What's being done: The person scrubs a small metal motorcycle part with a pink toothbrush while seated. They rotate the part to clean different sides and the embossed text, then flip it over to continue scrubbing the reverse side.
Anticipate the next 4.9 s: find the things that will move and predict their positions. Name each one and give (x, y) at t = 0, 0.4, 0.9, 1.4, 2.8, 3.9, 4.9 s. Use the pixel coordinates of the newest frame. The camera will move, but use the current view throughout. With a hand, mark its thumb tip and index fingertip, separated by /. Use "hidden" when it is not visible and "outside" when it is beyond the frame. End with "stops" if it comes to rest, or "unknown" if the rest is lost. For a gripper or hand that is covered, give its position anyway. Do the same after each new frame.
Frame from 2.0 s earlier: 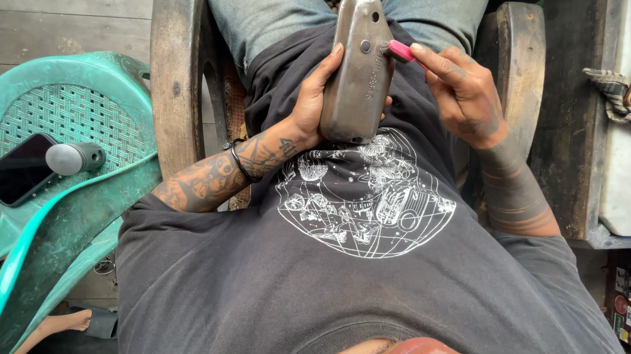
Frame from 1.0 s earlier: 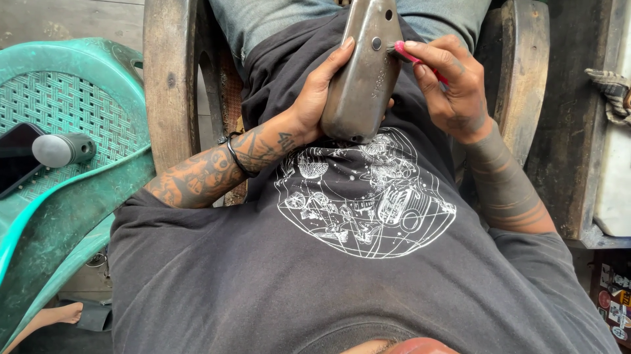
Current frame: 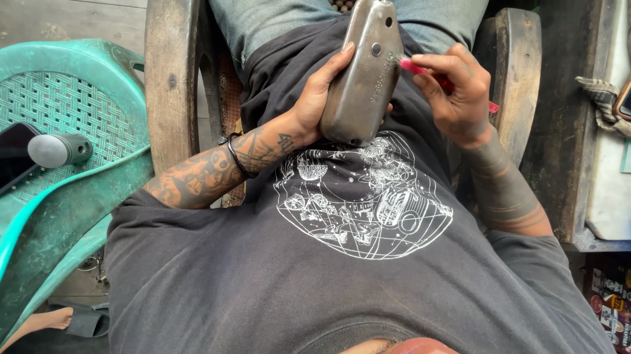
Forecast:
pink toothbrush: (445, 85) (441, 89) (437, 94) (423, 112) (438, 89) (427, 109) (441, 89)
left hand: (350, 44)/(390, 69) (348, 42)/(390, 68) (348, 43)/(389, 71) (349, 47)/(378, 58) (349, 42)/(389, 68) (352, 47)/(383, 61) (350, 44)/(389, 72)
right hand: (415, 72)/(417, 58) (409, 80)/(415, 70) (406, 87)/(412, 79) (384, 113)/(389, 102) (403, 79)/(410, 69) (390, 111)/(389, 96) (409, 78)/(411, 68)

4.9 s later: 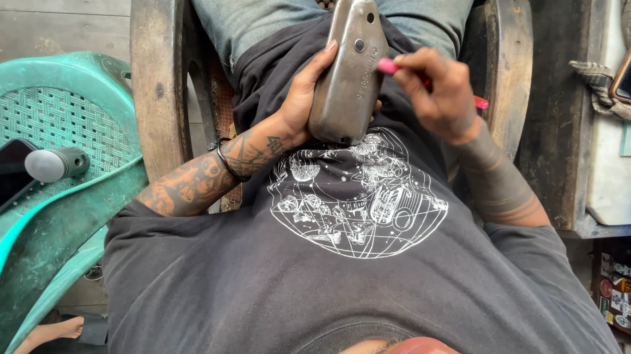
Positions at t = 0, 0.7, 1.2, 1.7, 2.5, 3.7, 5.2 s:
right hand: (396, 74)/(398, 64) (385, 87)/(387, 74) (399, 60)/(401, 51) (389, 70)/(393, 59) (389, 67)/(392, 56) (400, 62)/(402, 53) (389, 64)/(393, 56)

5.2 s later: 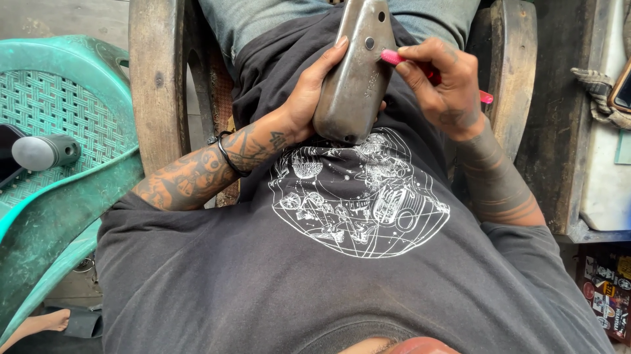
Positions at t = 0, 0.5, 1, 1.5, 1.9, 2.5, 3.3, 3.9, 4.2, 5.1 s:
pink toothbrush: (434, 77) (431, 82) (432, 85) (430, 79) (429, 83) (447, 67) (410, 112) (427, 86) (416, 101) (419, 94)
right hand: (397, 63)/(401, 54) (395, 70)/(398, 63) (395, 77)/(398, 67) (394, 67)/(395, 57) (392, 73)/(395, 64) (414, 49)/(417, 41) (366, 122)/(370, 108) (390, 84)/(389, 71) (371, 108)/(373, 91) (379, 94)/(379, 82)

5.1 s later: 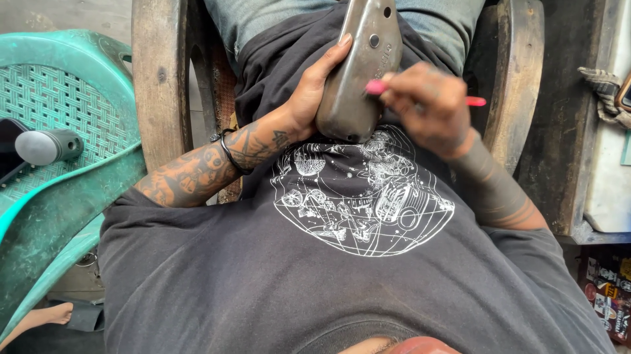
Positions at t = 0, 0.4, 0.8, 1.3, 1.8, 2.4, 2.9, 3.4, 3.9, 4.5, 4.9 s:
metal motorcycle cover with holes: (360, 70) (360, 70) (366, 73) (372, 78) (375, 81) (376, 84) (366, 91) (365, 93) (364, 89) (362, 77) (364, 55)
pink toothbrush: (425, 94) (431, 82) (447, 75) (433, 91) (440, 87) (435, 96) (449, 81) (440, 89) (449, 79) (453, 71) (453, 66)
left hand: (346, 39)/(385, 64) (343, 47)/(381, 61) (355, 78)/(378, 68) (368, 90)/(376, 64) (370, 91)/(378, 64) (373, 89)/(375, 61) (364, 79)/(376, 69) (362, 76)/(373, 69) (361, 71)/(373, 64) (350, 44)/(361, 54) (326, 21)/(361, 30)
right hand: (384, 93)/(385, 82) (393, 80)/(401, 68) (404, 81)/(408, 71) (394, 105)/(395, 89) (413, 90)/(417, 59) (406, 105)/(411, 79) (415, 91)/(408, 65) (394, 103)/(392, 87) (403, 86)/(403, 72) (403, 73)/(404, 57) (406, 68)/(411, 52)

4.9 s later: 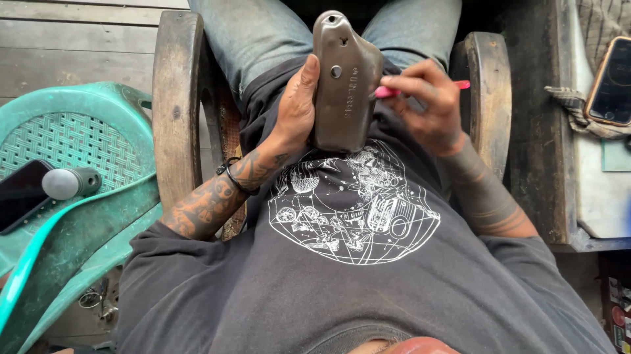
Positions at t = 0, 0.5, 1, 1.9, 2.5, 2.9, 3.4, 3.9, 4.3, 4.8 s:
metal motorcycle cover with holes: (346, 84) (345, 81) (330, 82) (357, 70) (377, 83) (370, 101) (360, 102) (347, 81) (361, 80) (352, 84)
pink toothbrush: (422, 88) (396, 99) (392, 87) (437, 88) (456, 68) (439, 52) (417, 39) (401, 67) (418, 77) (428, 78)
left hand: (312, 59)/(342, 64) (319, 65)/(346, 65) (283, 61)/(326, 59) (280, 59)/(354, 64) (294, 61)/(388, 94) (307, 68)/(393, 121) (323, 76)/(390, 108) (303, 63)/(377, 83) (319, 57)/(383, 86) (322, 62)/(372, 91)
right hand: (383, 93)/(385, 79) (381, 97)/(378, 77) (377, 90)/(376, 71) (407, 97)/(426, 50) (438, 66)/(450, 29) (419, 62)/(422, 24) (383, 49)/(391, 19) (404, 61)/(390, 44) (399, 61)/(397, 55) (390, 65)/(390, 49)

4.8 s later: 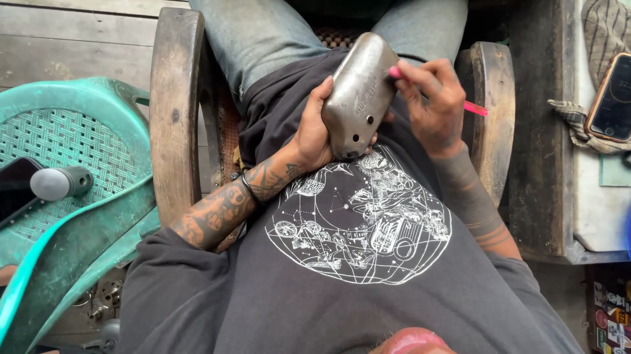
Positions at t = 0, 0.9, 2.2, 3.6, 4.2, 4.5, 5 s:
metal motorcycle cover with holes: (359, 95) (355, 98) (351, 93) (345, 86) (345, 96) (346, 96) (352, 97)
pink toothbrush: (437, 92) (425, 98) (425, 88) (403, 66) (406, 68) (403, 70) (432, 51)
left hand: (329, 72)/(378, 103) (325, 75)/(381, 100) (326, 64)/(368, 98) (320, 54)/(368, 82) (325, 61)/(365, 93) (326, 61)/(365, 90) (330, 64)/(371, 98)
right hand: (399, 77)/(399, 62) (377, 89)/(380, 73) (375, 78)/(369, 68) (354, 96)/(349, 92) (359, 103)/(357, 97) (354, 107)/(349, 101) (381, 76)/(378, 64)

